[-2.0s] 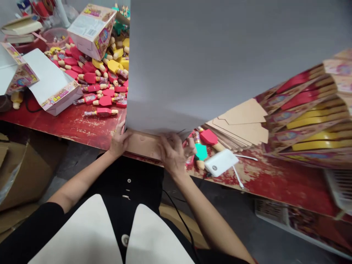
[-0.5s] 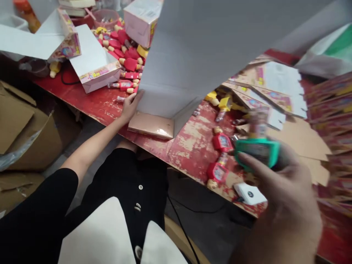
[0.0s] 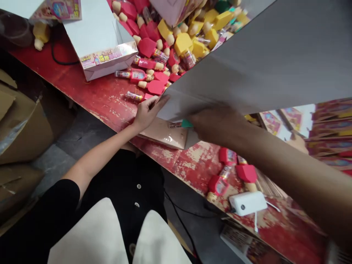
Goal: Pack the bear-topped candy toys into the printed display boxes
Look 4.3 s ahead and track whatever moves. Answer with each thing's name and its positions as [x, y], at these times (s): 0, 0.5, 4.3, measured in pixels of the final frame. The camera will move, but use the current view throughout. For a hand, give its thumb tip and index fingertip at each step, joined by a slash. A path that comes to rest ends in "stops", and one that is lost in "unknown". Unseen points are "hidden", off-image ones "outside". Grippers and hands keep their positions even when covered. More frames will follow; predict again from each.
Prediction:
printed cardboard display box: [179, 106] [180, 105] [171, 93]
green bear candy toy: [187, 124] hidden [166, 100]
left hand: [170, 98]/[154, 111] [171, 97]/[155, 111] [149, 83]/[135, 93]

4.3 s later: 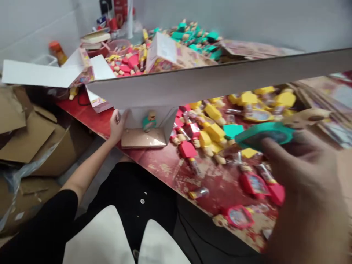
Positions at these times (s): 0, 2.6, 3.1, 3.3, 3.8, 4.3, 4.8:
printed cardboard display box: [146, 116] [148, 101] [149, 111] [144, 114] [144, 114] [146, 117] [147, 115]
green bear candy toy: [264, 136] [151, 131] stops
green bear candy toy: hidden hidden [248, 133] [242, 163] [166, 167] [161, 144] [152, 136]
left hand: [126, 112]/[123, 118] [123, 98]/[120, 109] [126, 115]/[121, 111] [138, 149]/[136, 138] [158, 173]/[157, 160] [144, 158]/[149, 151] [143, 157]/[147, 150]

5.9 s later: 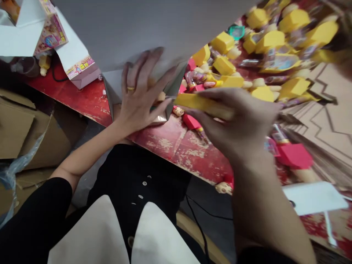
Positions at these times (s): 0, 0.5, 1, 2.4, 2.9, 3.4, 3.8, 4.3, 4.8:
yellow bear candy toy: [197, 103] [168, 94] [159, 83] hidden [159, 80] stops
yellow bear candy toy: hidden hidden hidden [317, 78] [183, 134] [171, 135] [172, 139] [182, 150] [175, 159]
yellow bear candy toy: hidden hidden hidden hidden [290, 96] [280, 101] [243, 111] stops
left hand: [172, 110]/[171, 84] [155, 107]/[154, 97] [153, 106]/[153, 95] [188, 96]/[192, 62] [198, 143]/[182, 131] [180, 144]/[168, 129] [181, 149]/[171, 132] [181, 159]/[185, 140] [175, 165]/[176, 147]
right hand: [188, 113]/[195, 98] [164, 102]/[165, 89] [155, 89]/[164, 78] [273, 96]/[299, 79] [249, 131]/[256, 123] [303, 129]/[284, 127] [244, 136]/[246, 127] [200, 152]/[198, 148] [188, 159]/[188, 154]

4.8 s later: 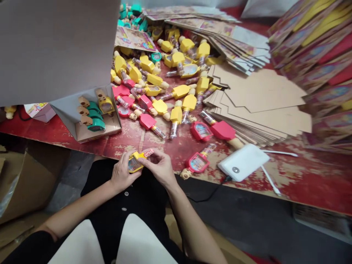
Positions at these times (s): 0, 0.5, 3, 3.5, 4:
yellow bear candy toy: [136, 163] [144, 169] [187, 135] [191, 135] [193, 136]
left hand: [141, 168]/[137, 152] [155, 180]/[149, 165] [200, 142]/[187, 133] [203, 143]/[191, 133] [203, 144]/[193, 132]
right hand: [137, 161]/[142, 156] [143, 166]/[149, 164] unknown

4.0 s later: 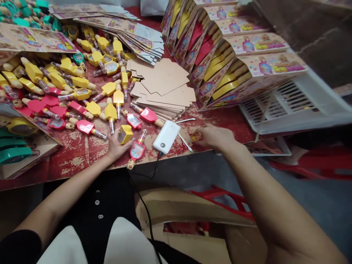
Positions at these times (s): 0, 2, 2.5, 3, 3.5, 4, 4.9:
yellow bear candy toy: [125, 134] [100, 239] [72, 242] [50, 187] [32, 142] [27, 135] [27, 142]
left hand: [133, 139]/[125, 130] [105, 256]/[103, 228] [82, 222]/[89, 207] [15, 164]/[1, 142] [11, 161]/[2, 142] [7, 159]/[3, 137] [2, 159]/[3, 134]

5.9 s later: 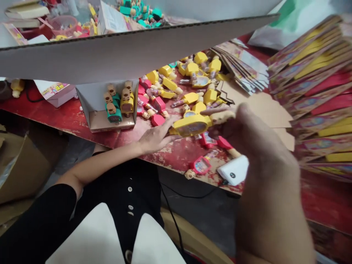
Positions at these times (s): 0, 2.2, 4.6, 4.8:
printed cardboard display box: [107, 92] [110, 90] [121, 92] [119, 94]
left hand: [180, 137]/[179, 120] [93, 90]/[92, 104] [90, 81]/[101, 99] [90, 85]/[98, 105]

